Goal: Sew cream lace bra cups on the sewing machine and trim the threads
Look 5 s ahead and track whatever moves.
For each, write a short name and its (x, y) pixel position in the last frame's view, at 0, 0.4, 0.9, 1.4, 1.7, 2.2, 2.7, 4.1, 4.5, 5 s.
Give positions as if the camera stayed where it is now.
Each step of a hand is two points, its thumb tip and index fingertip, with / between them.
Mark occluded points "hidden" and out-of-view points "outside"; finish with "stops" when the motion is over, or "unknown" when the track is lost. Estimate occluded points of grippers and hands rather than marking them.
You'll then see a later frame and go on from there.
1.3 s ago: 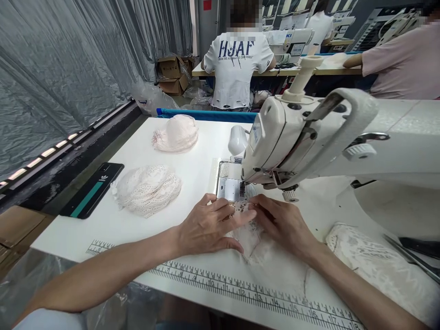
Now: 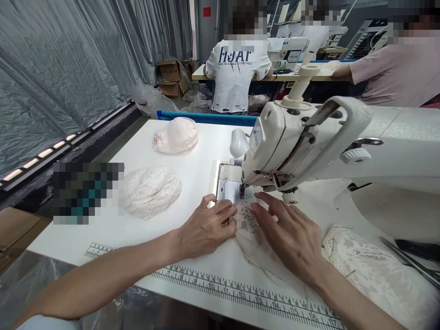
cream lace bra cup: (260, 240) (259, 226) (255, 215) (263, 205) (263, 205) (263, 206) (264, 207) (258, 202) (260, 202) (260, 205)
left hand: (230, 224)/(235, 225) (230, 210)/(237, 213) (233, 203)/(241, 203) (235, 211)/(238, 217) (235, 214)/(236, 220) (235, 213)/(244, 212) (232, 213)/(243, 212) (236, 215)/(242, 216) (238, 220)/(243, 220) (232, 219)/(236, 226)
right hand: (262, 212)/(253, 207) (250, 214)/(251, 201) (256, 212)/(249, 199) (259, 233)/(249, 238) (260, 237)/(254, 245) (251, 247)/(248, 246) (257, 262)/(256, 250) (255, 227)/(248, 220) (255, 234)/(249, 225) (256, 256)/(252, 248)

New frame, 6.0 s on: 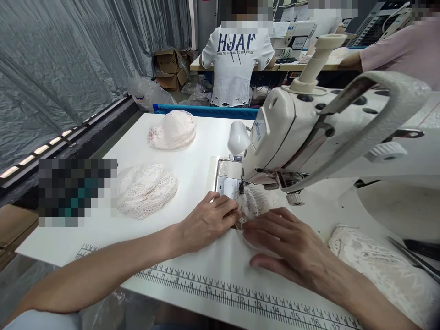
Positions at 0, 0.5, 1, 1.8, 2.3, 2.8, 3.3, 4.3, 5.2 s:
cream lace bra cup: (258, 203) (256, 201) (261, 198) (262, 196) (259, 193) outside outside outside outside
left hand: (232, 217)/(242, 213) (236, 203)/(246, 198) (233, 203)/(244, 200) (224, 202)/(239, 196) (226, 208)/(246, 196) (230, 323)/(225, 303) outside outside outside
right hand: (252, 258)/(246, 236) (251, 222)/(252, 197) (252, 249)/(250, 225) (252, 234)/(252, 218) (257, 210)/(250, 208) (285, 275)/(273, 277) unknown

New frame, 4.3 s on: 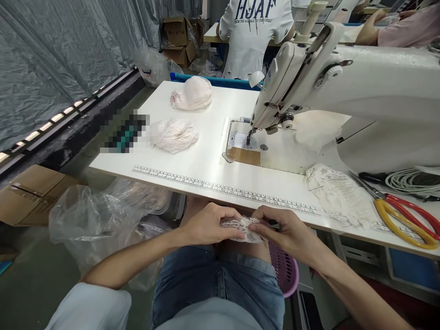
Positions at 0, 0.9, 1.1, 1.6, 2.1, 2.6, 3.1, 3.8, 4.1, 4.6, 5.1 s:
cream lace bra cup: (242, 229) (232, 243) (230, 242) (232, 236) (231, 237) (233, 233) (227, 163) (236, 159) (235, 150) (227, 138) (227, 133)
left hand: (246, 237)/(245, 229) (237, 239)/(233, 239) (238, 242)/(236, 242) (239, 236)/(235, 238) (238, 236)/(234, 237) (236, 224)/(233, 228) (248, 147)/(244, 149) (246, 138)/(245, 146) (241, 143)/(247, 144) (245, 145)/(251, 142) (247, 145)/(251, 147)
right hand: (250, 225)/(254, 230) (245, 255)/(245, 252) (236, 238)/(243, 245) (239, 234)/(240, 237) (239, 230)/(240, 239) (239, 224)/(247, 236) (270, 152)/(262, 153) (263, 157)/(249, 151) stops

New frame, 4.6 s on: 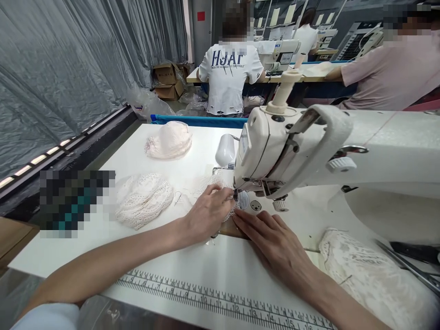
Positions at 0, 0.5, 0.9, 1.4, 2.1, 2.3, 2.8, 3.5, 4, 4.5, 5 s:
cream lace bra cup: (370, 275) (370, 275) (370, 275) (370, 275) (370, 275) (370, 275) (358, 281) outside (303, 239) (296, 217) (289, 215)
left hand: (229, 209)/(236, 204) (231, 210)/(238, 212) (238, 216)/(239, 217) (233, 213)/(235, 210) (234, 214)/(242, 211) (234, 214)/(240, 213) (229, 211)/(238, 213) unknown
right hand: (254, 230)/(235, 217) (253, 230)/(237, 219) (252, 233)/(236, 221) (250, 231)/(234, 220) (242, 305)/(230, 295) outside (367, 280)/(353, 278) (386, 325)/(389, 329) (295, 230)/(290, 215) (275, 230)/(263, 223) (269, 219)/(273, 232)

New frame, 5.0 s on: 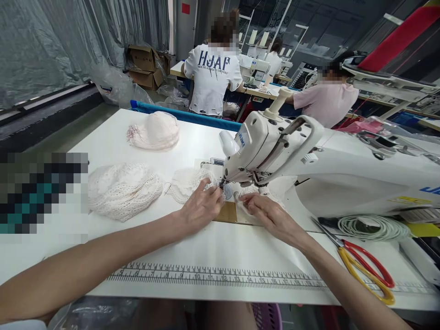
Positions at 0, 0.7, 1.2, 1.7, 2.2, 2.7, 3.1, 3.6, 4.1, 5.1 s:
cream lace bra cup: (191, 183) (193, 183) (197, 180) stops
left hand: (212, 198)/(217, 204) (214, 199)/(221, 201) (223, 201)/(225, 200) (225, 201)/(225, 200) (223, 199)/(226, 199) (227, 203)/(225, 201) stops
right hand: (250, 204)/(252, 214) (237, 201)/(228, 196) (236, 205)/(228, 198) (236, 207)/(226, 202) (239, 205)/(231, 201) stops

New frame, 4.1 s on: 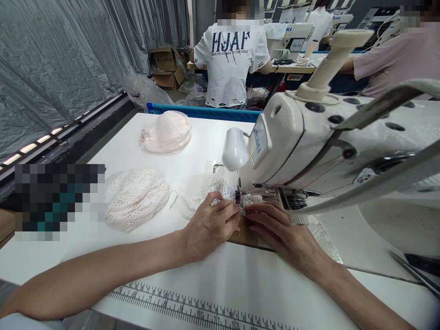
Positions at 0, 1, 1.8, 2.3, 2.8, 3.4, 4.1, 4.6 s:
left hand: (240, 220)/(241, 219) (241, 220)/(241, 219) (241, 222)/(240, 220) (241, 219)/(240, 220) (235, 221)/(229, 220) (222, 222)/(225, 224) (234, 215)/(239, 217) (233, 213)/(237, 219)
right hand: (259, 226)/(247, 216) (257, 225)/(248, 216) (257, 225)/(248, 213) (256, 226)/(241, 211) (252, 226)/(240, 210) (252, 223)/(239, 210) (255, 229)/(240, 217) (255, 230)/(239, 217)

